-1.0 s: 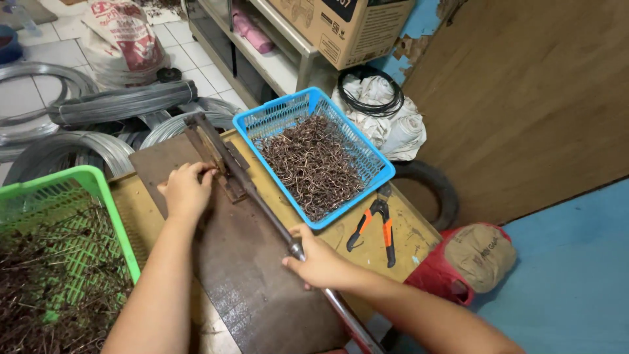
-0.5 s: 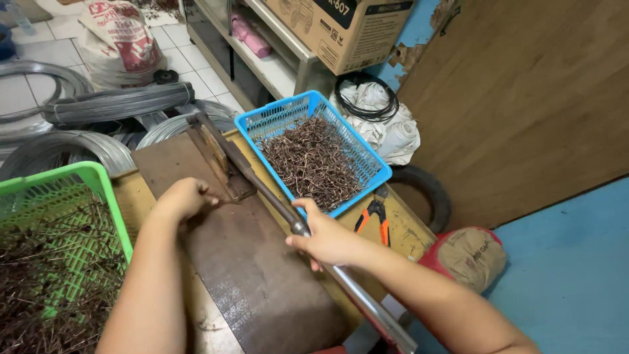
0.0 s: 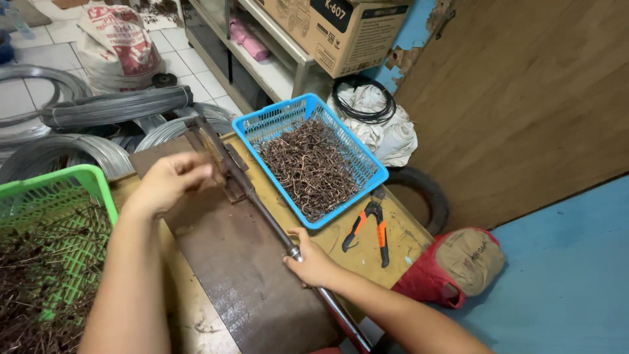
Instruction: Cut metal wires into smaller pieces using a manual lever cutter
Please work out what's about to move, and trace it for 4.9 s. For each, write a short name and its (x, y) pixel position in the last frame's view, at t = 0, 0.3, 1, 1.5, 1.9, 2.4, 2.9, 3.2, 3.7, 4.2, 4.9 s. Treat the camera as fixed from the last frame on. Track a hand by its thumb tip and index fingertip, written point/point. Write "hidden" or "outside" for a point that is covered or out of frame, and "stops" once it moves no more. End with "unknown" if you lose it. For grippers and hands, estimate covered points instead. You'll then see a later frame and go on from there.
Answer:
metal cutter lever handle: (285, 240) (284, 242) (278, 243) (279, 241) (283, 242) (283, 243) (284, 242) (285, 242) (289, 233) (284, 226) (286, 236)
bent copper-colored wire piece: hidden hidden hidden hidden (91, 259) (114, 242) (113, 236) (115, 230) (187, 191) (214, 171) (218, 172)
left hand: (206, 178)/(198, 164) (173, 159)/(178, 164) (144, 191)/(135, 180) (114, 277)/(114, 266) (99, 270)/(103, 259) (108, 261)/(113, 246) (105, 253)/(109, 237) (108, 245)/(107, 230) (182, 199)/(179, 199) (211, 173)/(210, 175) (209, 174)/(206, 179)
right hand: (283, 266)/(287, 236) (285, 264)/(287, 238) (279, 263)/(273, 225) (279, 262)/(272, 225) (283, 264)/(276, 227) (281, 264)/(274, 224) (282, 263)/(276, 223) (278, 263)/(274, 224) (288, 260)/(282, 215) (283, 254)/(275, 212) (286, 260)/(283, 224)

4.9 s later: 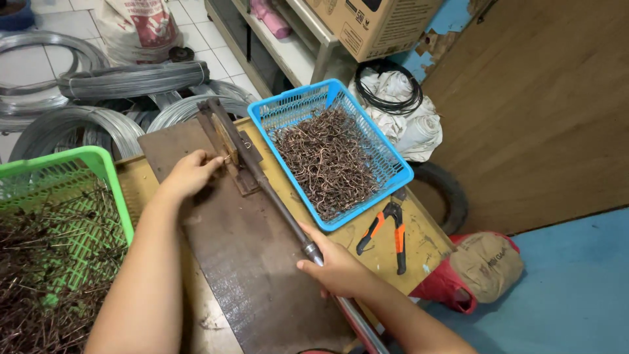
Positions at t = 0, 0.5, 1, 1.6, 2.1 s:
left hand: (222, 158)/(219, 163) (224, 160)/(227, 160) (224, 161)/(228, 161) (308, 186)/(307, 160) (329, 200)/(331, 171)
right hand: (301, 262)/(299, 222) (301, 263)/(298, 219) (293, 263)/(295, 223) (294, 258)/(299, 245) (293, 262)/(304, 257)

